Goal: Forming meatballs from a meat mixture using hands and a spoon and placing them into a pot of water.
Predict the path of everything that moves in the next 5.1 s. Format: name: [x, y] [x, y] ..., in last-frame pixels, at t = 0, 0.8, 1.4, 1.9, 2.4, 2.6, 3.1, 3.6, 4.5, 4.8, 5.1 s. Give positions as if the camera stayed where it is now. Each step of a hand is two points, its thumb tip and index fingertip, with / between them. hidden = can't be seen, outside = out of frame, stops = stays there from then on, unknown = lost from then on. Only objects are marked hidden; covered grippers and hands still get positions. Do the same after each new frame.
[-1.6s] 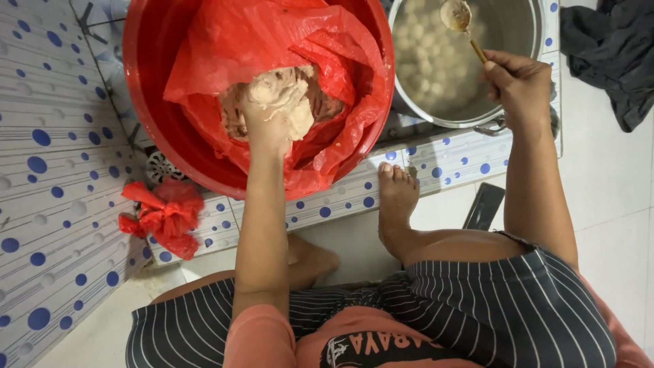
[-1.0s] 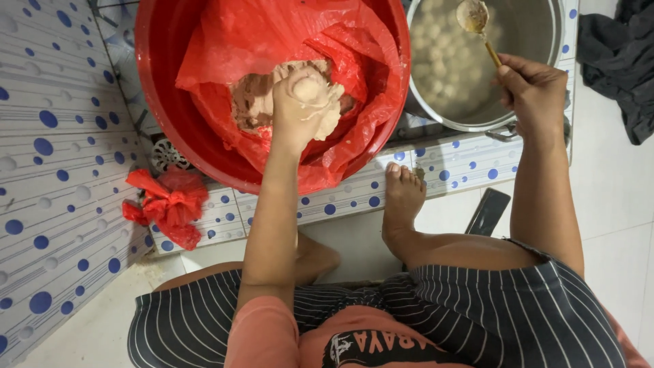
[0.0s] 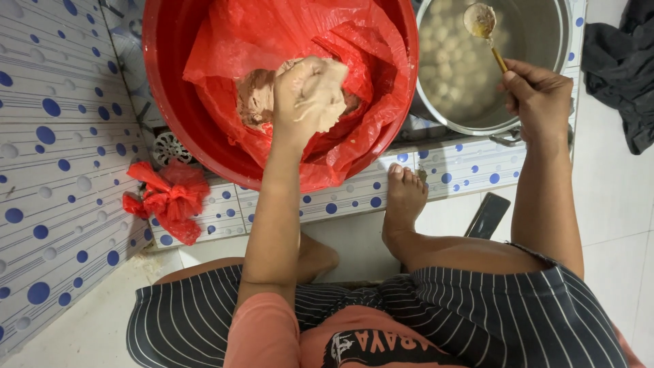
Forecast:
metal spoon with gold handle: [493, 46] [486, 49] [462, 50] [360, 77] [374, 106] [444, 70] [480, 52] [449, 63] [461, 83] [504, 57] [492, 50]
pale round meatball: hidden [316, 80] [320, 83] [323, 84] [348, 89] [421, 47] hidden hidden hidden hidden hidden
left hand: [339, 72]/[342, 78] [351, 90]/[337, 69] [348, 87]/[342, 68] [359, 90]/[354, 87] [336, 98]/[334, 91] [331, 89]/[326, 91] [304, 84]/[308, 92] [303, 105]/[295, 112] [338, 88]/[334, 83] [342, 98]/[333, 77] [349, 82]/[345, 84]
right hand: [506, 73]/[504, 60] [502, 75]/[498, 61] [481, 80]/[479, 65] [420, 112]/[393, 91] [403, 122]/[395, 112] [462, 94]/[457, 80] [492, 73]/[486, 61] [476, 78]/[460, 71] [485, 95]/[475, 96] [525, 83]/[513, 76] [511, 72]/[505, 57]

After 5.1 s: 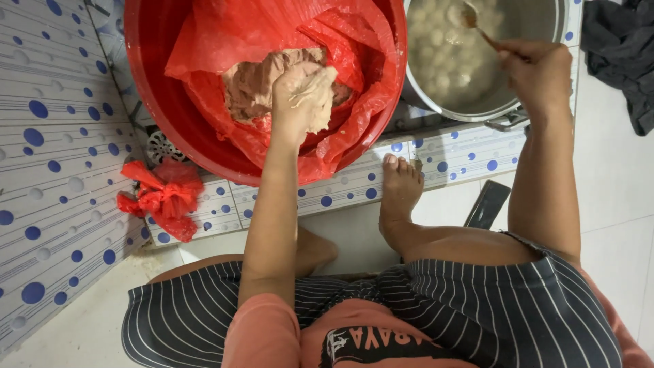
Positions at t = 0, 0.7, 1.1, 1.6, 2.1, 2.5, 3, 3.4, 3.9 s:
metal spoon with gold handle: [483, 34] [474, 27] [475, 25] [476, 25] [424, 45] [356, 79] [389, 81] [464, 42] [363, 103]
pale round meatball: hidden hidden [301, 69] [305, 80] [318, 79] [317, 79] [364, 59] [440, 39] hidden
left hand: [333, 73]/[330, 75] [331, 75]/[323, 66] [344, 76]/[323, 74] [334, 81]/[321, 70] [353, 86]/[338, 67] [353, 80]/[339, 80] [324, 82]/[322, 91] [333, 78]/[320, 84] [327, 43]/[323, 38]
right hand: [503, 57]/[497, 41] [490, 50]/[487, 42] [493, 50]/[489, 41] [492, 50]/[488, 40] [450, 79]/[444, 64] [406, 112]/[385, 89] [416, 97]/[408, 95] [473, 61]/[470, 50] [394, 118]/[383, 108]

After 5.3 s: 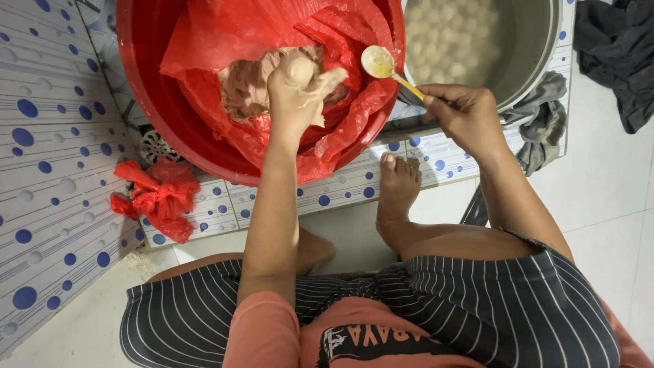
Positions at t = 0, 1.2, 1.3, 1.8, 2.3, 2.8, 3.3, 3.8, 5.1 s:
metal spoon with gold handle: [400, 80] [485, 29] [469, 28] [366, 61] [350, 88] [451, 52] [496, 32] [478, 30] [512, 31]
pale round meatball: [299, 70] [302, 73] [303, 69] [316, 70] [324, 75] [435, 33] hidden hidden hidden
left hand: [333, 75]/[322, 75] [337, 76]/[323, 67] [345, 79]/[331, 75] [353, 78]/[334, 62] [332, 84]/[332, 80] [321, 77]/[315, 76] [273, 108]/[273, 109] [300, 73]/[291, 65] [317, 57]/[327, 74]
right hand: [425, 97]/[418, 89] [472, 69]/[480, 53] [462, 68]/[466, 55] [413, 91]/[397, 76] [381, 110]/[366, 97] [465, 67]/[457, 59] [504, 52]/[498, 37] [487, 52]/[484, 41] [514, 45]/[512, 33]

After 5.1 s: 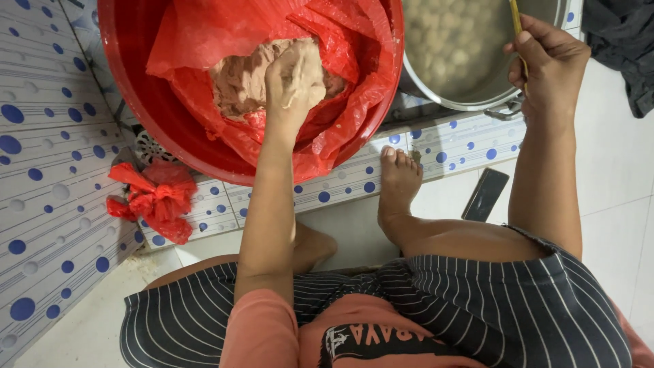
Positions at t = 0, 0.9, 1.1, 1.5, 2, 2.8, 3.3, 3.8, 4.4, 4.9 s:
metal spoon with gold handle: [515, 15] [504, 17] [501, 17] [447, 36] [345, 73] [450, 35] [368, 105] [390, 87] [271, 104] [425, 1]
pale round meatball: hidden [301, 68] [296, 70] [305, 70] [308, 75] [431, 30] hidden hidden hidden hidden
left hand: [309, 51]/[320, 68] [332, 73]/[320, 56] [334, 72]/[320, 71] [338, 75]/[326, 52] [340, 78]/[332, 67] [296, 86]/[308, 85] [335, 81]/[336, 60] [326, 75]/[315, 62] [317, 78]/[319, 75] [330, 73]/[323, 76]
right hand: [517, 31]/[515, 18] [508, 34]/[506, 20] [506, 37]/[503, 22] [462, 61]/[458, 50] [404, 105]/[376, 83] [465, 55]/[460, 44] [398, 120]/[379, 110] [424, 107]/[414, 97] [325, 101]/[309, 116] [441, 29]/[435, 10]

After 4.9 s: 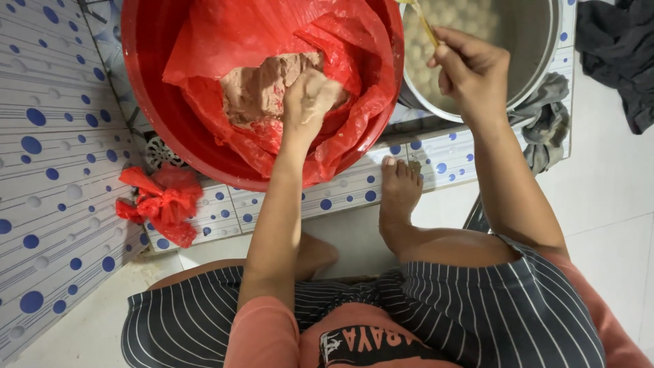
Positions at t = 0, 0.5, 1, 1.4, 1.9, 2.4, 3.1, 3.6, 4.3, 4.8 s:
metal spoon with gold handle: [423, 20] [418, 30] [378, 69] [349, 98] [418, 68] [436, 55] [365, 109] [344, 108] [407, 62] [407, 64]
pale round meatball: hidden [317, 89] [319, 90] [316, 90] [393, 46] hidden hidden hidden hidden hidden
left hand: [334, 85]/[328, 88] [346, 88]/[335, 97] [355, 94]/[338, 86] [341, 95]/[340, 89] [322, 100]/[317, 101] [325, 86]/[317, 92] [299, 69]/[309, 76] [297, 69]/[314, 80] [320, 70]/[338, 89] [341, 89]/[331, 91]
right hand: [438, 45]/[433, 28] [438, 61]/[434, 44] [416, 104]/[403, 85] [404, 130]/[378, 107] [440, 91]/[434, 87] [454, 79]/[446, 69] [400, 126]/[384, 118] [396, 126]/[367, 109] [431, 89]/[425, 78] [429, 90]/[423, 78]

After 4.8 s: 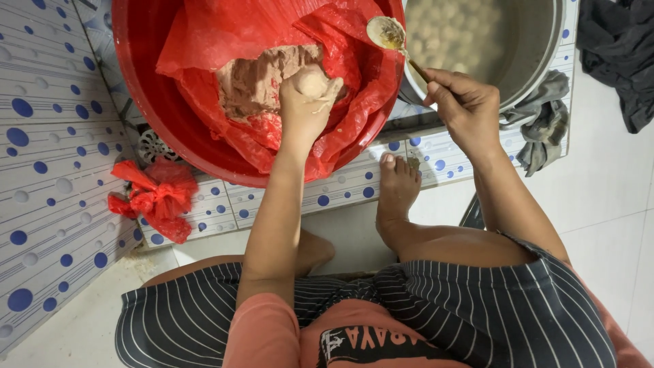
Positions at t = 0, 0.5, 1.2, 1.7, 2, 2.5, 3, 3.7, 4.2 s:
metal spoon with gold handle: [408, 57] [408, 57] [402, 62] [356, 89] [355, 109] [461, 51] [460, 45] [468, 44] [475, 47]
pale round meatball: [312, 83] [315, 81] [317, 81] [318, 84] [329, 95] [442, 42] hidden hidden hidden
left hand: [340, 82]/[329, 84] [349, 83]/[336, 66] [355, 87]/[341, 66] [353, 84]/[343, 81] [332, 100]/[327, 93] [281, 102]/[288, 109] [294, 81]/[297, 58] [292, 82]/[300, 54] [295, 109]/[297, 90]
right hand: [430, 84]/[424, 72] [430, 85]/[425, 72] [426, 90]/[422, 75] [407, 116]/[382, 96] [384, 123]/[374, 118] [476, 71]/[468, 61] [476, 66]/[468, 56] [483, 65]/[476, 57] [490, 71]/[484, 61]

